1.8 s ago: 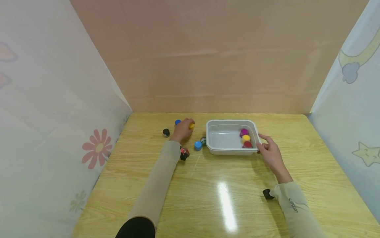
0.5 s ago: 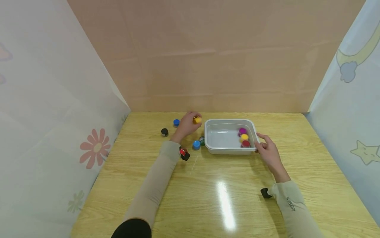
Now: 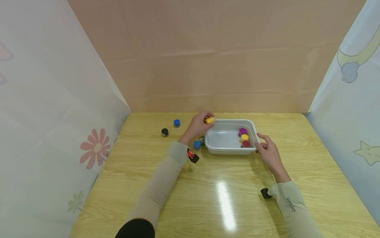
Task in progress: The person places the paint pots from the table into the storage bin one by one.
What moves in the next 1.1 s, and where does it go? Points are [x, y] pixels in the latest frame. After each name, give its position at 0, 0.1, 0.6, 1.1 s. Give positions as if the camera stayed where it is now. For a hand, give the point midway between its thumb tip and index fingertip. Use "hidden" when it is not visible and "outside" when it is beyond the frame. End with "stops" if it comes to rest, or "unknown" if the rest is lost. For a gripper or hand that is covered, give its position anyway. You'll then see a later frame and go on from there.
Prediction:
yellow-lidded paint pot: [210, 120] [212, 121] [221, 123] [229, 125]
left hand: [217, 121] [220, 121] [229, 123] [235, 125]

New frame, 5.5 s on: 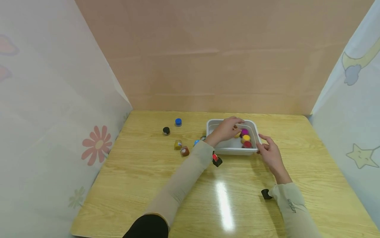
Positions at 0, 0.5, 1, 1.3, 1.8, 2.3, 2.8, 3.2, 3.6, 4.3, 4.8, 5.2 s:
light blue paint pot: [196, 142] [196, 142] [196, 142] [196, 142] [198, 144] [198, 144] [196, 142] [195, 139] [197, 137] [202, 137] [206, 137] [213, 137]
left hand: [247, 127] [227, 121] [205, 132] [204, 140] [204, 146] [203, 146] [202, 145] [201, 141] [205, 139] [210, 138] [214, 138] [222, 138]

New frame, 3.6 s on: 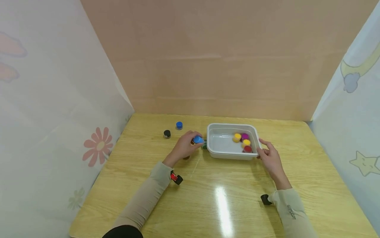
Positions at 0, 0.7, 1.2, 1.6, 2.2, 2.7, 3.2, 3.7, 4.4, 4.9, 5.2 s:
light blue paint pot: [198, 140] [203, 141] [207, 140] [214, 141] [223, 139] [231, 138] [235, 139] [238, 141] stops
left hand: [205, 142] [210, 142] [214, 142] [222, 142] [231, 140] [237, 139] [243, 140] [245, 143] stops

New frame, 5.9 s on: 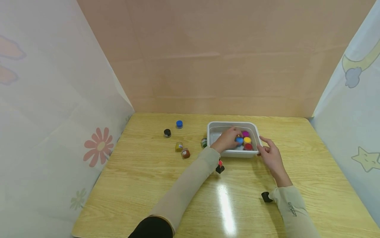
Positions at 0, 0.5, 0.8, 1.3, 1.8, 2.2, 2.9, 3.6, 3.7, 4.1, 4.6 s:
green paint pot: [204, 142] [204, 142] [204, 142] [204, 142] [204, 142] [204, 142] [200, 141] [198, 135] [198, 134] [202, 132] [212, 134]
left hand: [246, 141] [246, 141] [244, 137] [216, 123] [206, 136] [210, 143] [205, 141] [203, 134] [204, 133] [208, 130] [220, 135]

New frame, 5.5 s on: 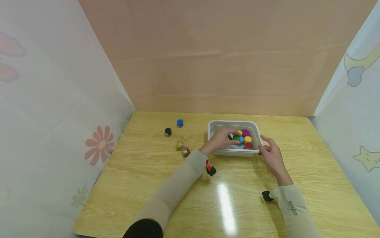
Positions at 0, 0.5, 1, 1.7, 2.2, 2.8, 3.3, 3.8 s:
green paint pot: [236, 139] [238, 142] [239, 143] [240, 144] stops
left hand: [244, 141] [247, 144] [248, 147] [248, 148] [249, 149] [246, 142] [211, 134] [190, 149]

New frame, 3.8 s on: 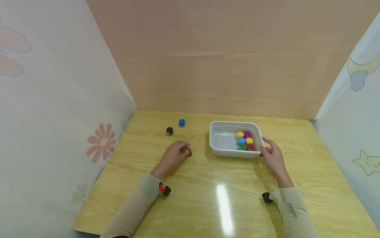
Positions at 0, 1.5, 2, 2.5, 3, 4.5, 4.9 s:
brown paint pot: [188, 152] [196, 138] [201, 139] [207, 140] [218, 137] [232, 130] [231, 132]
left hand: [192, 149] [200, 138] [206, 140] [213, 141] [224, 137] [240, 133] [238, 134]

